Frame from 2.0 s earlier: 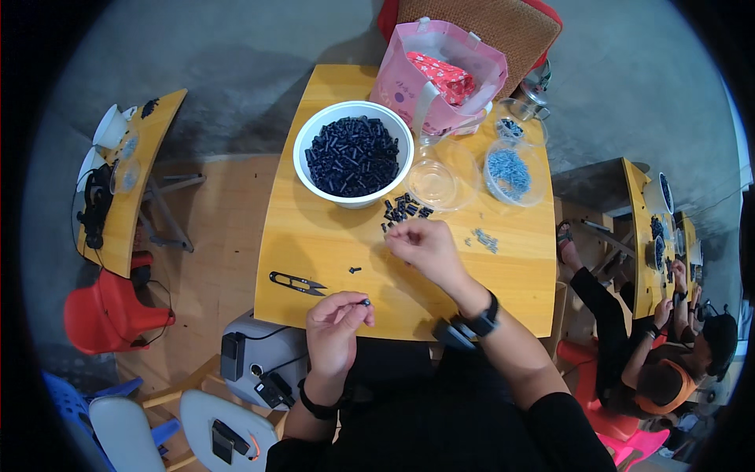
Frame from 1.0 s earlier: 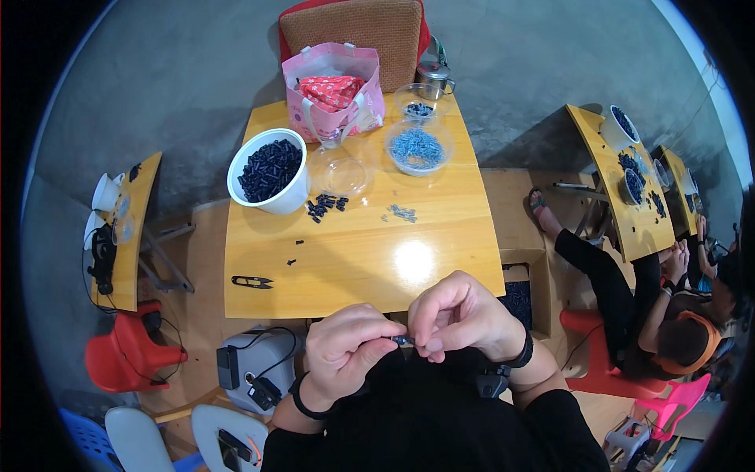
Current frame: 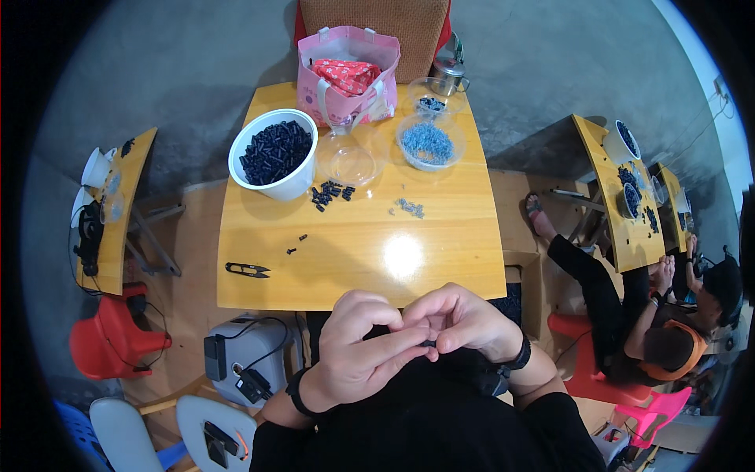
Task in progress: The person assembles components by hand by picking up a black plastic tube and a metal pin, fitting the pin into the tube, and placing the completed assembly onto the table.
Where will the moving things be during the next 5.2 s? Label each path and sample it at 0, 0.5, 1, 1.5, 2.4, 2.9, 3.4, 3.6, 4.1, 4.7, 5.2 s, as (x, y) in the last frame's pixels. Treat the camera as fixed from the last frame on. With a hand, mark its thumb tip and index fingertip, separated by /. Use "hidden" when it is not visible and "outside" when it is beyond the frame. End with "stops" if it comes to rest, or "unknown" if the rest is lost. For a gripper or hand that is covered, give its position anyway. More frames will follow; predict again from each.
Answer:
black plastic tube: (303, 237) (303, 237) (303, 237) (338, 235) (345, 217) (371, 265) (338, 273) (329, 275) (325, 261) (398, 294) (412, 303)
small black plastic insert: hidden hidden hidden hidden (344, 221) (344, 221) (344, 221) (344, 221) (361, 240) (405, 288) (414, 296)
left hand: (422, 351)/(423, 330) (411, 335)/(410, 316) (302, 246)/(298, 235) (337, 245)/(335, 240) (338, 233)/(337, 226) (363, 276)/(365, 267) (348, 293)/(352, 286) (325, 285)/(331, 275) (328, 278)/(333, 265) (389, 310)/(392, 291) (397, 314)/(399, 296)
right hand: (436, 344)/(411, 330) (419, 327)/(397, 326) (526, 286)/(532, 281) (399, 220)/(403, 217) (398, 250)/(398, 245) (385, 287)/(387, 273) (358, 289)/(363, 283) (345, 238)/(354, 236) (359, 240)/(359, 241) (410, 292)/(411, 287) (415, 318)/(420, 295)

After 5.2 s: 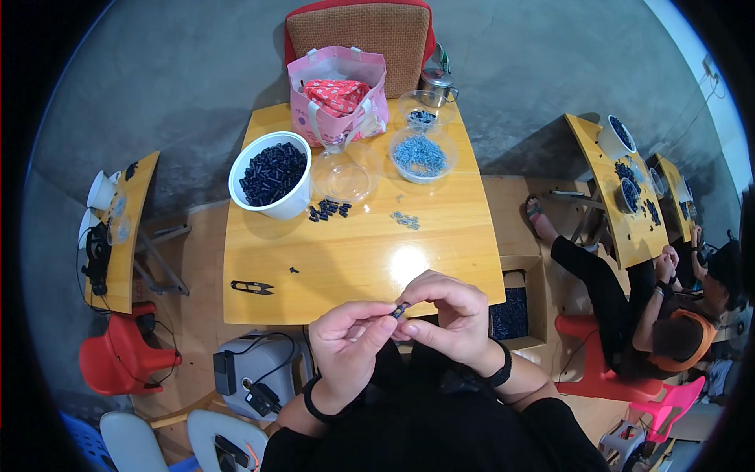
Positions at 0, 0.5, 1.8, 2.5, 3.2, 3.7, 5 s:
left hand: (389, 323)/(391, 306) (392, 323)/(391, 312) (313, 236)/(305, 219) (319, 242)/(319, 232) (322, 254)/(322, 243) (340, 230)/(337, 220) (382, 307)/(384, 297)
right hand: (407, 326)/(410, 304) (391, 325)/(398, 295) (436, 239)/(439, 229) (397, 228)/(398, 227) (444, 215)/(443, 213) (425, 224)/(426, 219) (396, 306)/(398, 294)

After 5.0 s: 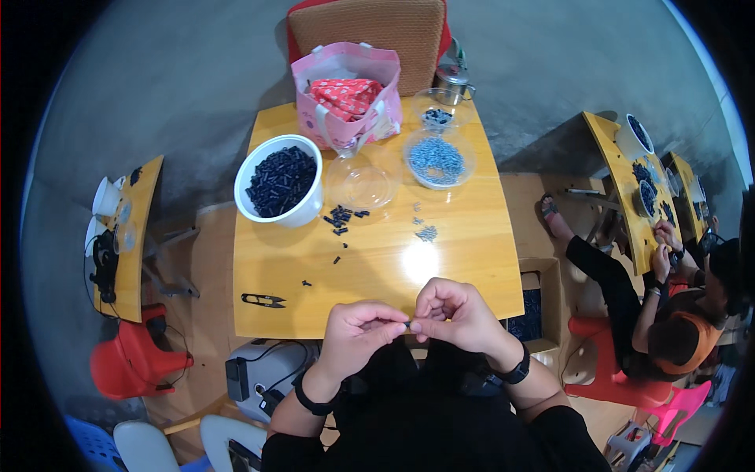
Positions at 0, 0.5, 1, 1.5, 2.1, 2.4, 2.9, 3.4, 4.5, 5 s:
black plastic tube: (406, 323) (329, 307) (341, 317) (405, 341) (428, 346) (425, 338) (426, 333) (428, 327) hidden hidden
small black plastic insert: (336, 260) (334, 260) (345, 306) (420, 348) (442, 345) (451, 343) (451, 337) hidden hidden hidden
left hand: (400, 327)/(403, 317) (320, 310)/(326, 302) (332, 321)/(339, 309) (397, 349)/(398, 333) (419, 352)/(420, 336) (428, 344)/(428, 325) (431, 339)/(424, 323) (428, 332)/(425, 317) (346, 253)/(343, 244) (350, 256)/(351, 247)
right hand: (415, 328)/(417, 316) (347, 270)/(347, 264) (365, 300)/(367, 296) (425, 328)/(427, 324) (440, 333)/(441, 333) (447, 320)/(446, 321) (446, 315)/(433, 323) (441, 313)/(417, 338) (525, 275)/(531, 267) (419, 227)/(421, 233)

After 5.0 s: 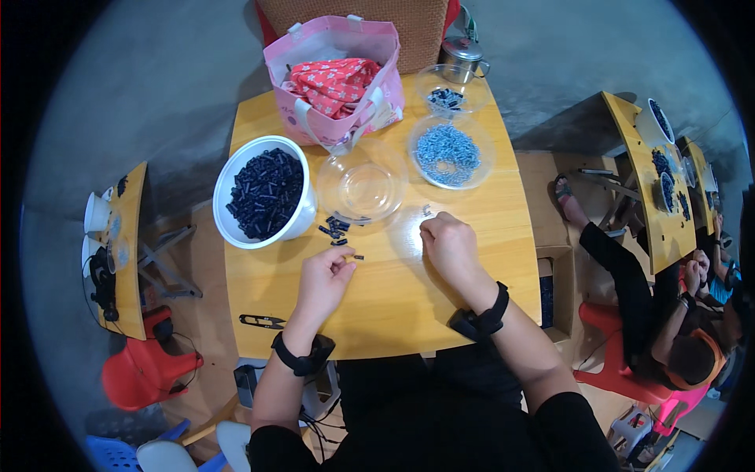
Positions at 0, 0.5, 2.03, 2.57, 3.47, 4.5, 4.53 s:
black plastic tube: hidden hidden (368, 332) (333, 326) (436, 398) (457, 401) (456, 400)
small black plastic insert: (359, 257) (350, 241) (350, 241) (373, 285) (457, 425) hidden hidden
left hand: (351, 266)/(351, 256) (341, 245)/(342, 238) (358, 335)/(363, 327) (328, 332)/(329, 319) (429, 402)/(425, 387) (456, 408)/(458, 397) (456, 408)/(458, 397)
right hand: (427, 231)/(430, 238) (427, 240)/(427, 240) (377, 334)/(374, 328) (368, 249)/(366, 246) (460, 405)/(459, 394) (460, 403)/(433, 383) (459, 401)/(433, 381)

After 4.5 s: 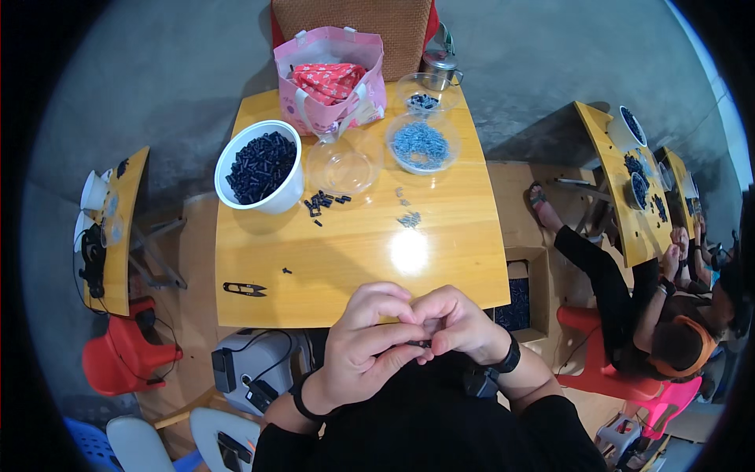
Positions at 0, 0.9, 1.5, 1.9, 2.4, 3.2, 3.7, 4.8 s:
black plastic tube: hidden hidden hidden hidden hidden (388, 275) (406, 304) (350, 306)
left hand: (423, 352)/(423, 335) (325, 236)/(327, 230) (314, 225)/(313, 220) (325, 232)/(325, 225) (339, 214)/(343, 203) (385, 286)/(383, 275) (407, 310)/(408, 299) (351, 314)/(351, 308)
right hand: (425, 347)/(400, 327) (446, 244)/(450, 237) (412, 210)/(418, 207) (418, 212)/(421, 210) (433, 255)/(430, 249) (411, 274)/(412, 267) (421, 303)/(418, 296) (358, 281)/(359, 277)

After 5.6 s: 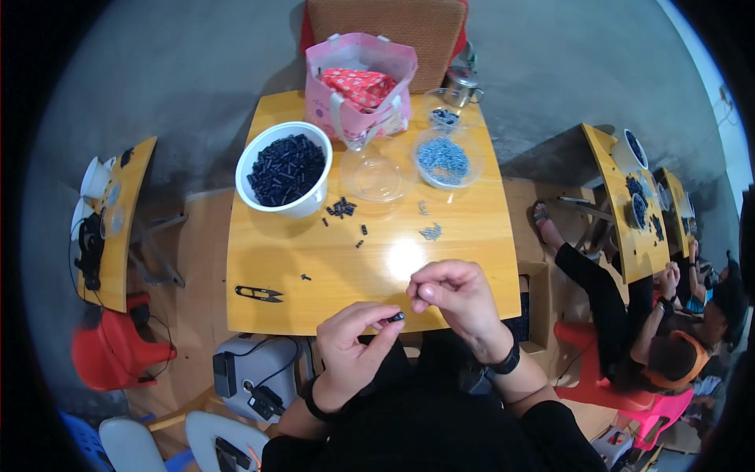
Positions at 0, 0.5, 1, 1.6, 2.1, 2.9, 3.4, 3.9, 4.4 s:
black plastic tube: (396, 316) (474, 339) (507, 344) (511, 336) (507, 332) (500, 337) (534, 290) hidden hidden
small black plastic insert: (418, 295) (492, 339) (508, 337) (526, 335) hidden hidden hidden hidden hidden
small black plastic insert: (359, 244) (359, 244) (359, 244) (359, 244) (359, 244) (359, 244) (359, 244) (366, 250) (374, 251)
left hand: (398, 322)/(393, 309) (471, 340)/(472, 333) (495, 349)/(501, 344) (503, 340)/(506, 333) (506, 335)/(506, 328) (498, 343)/(500, 330) (363, 267)/(357, 259) (364, 255)/(360, 250) (350, 242)/(349, 236)
right hand: (421, 290)/(417, 281) (486, 334)/(492, 327) (504, 351)/(514, 343) (518, 340)/(518, 331) (511, 333)/(514, 327) (516, 333)/(475, 338) (532, 295)/(533, 293) (475, 258)/(477, 253) (426, 219)/(429, 216)

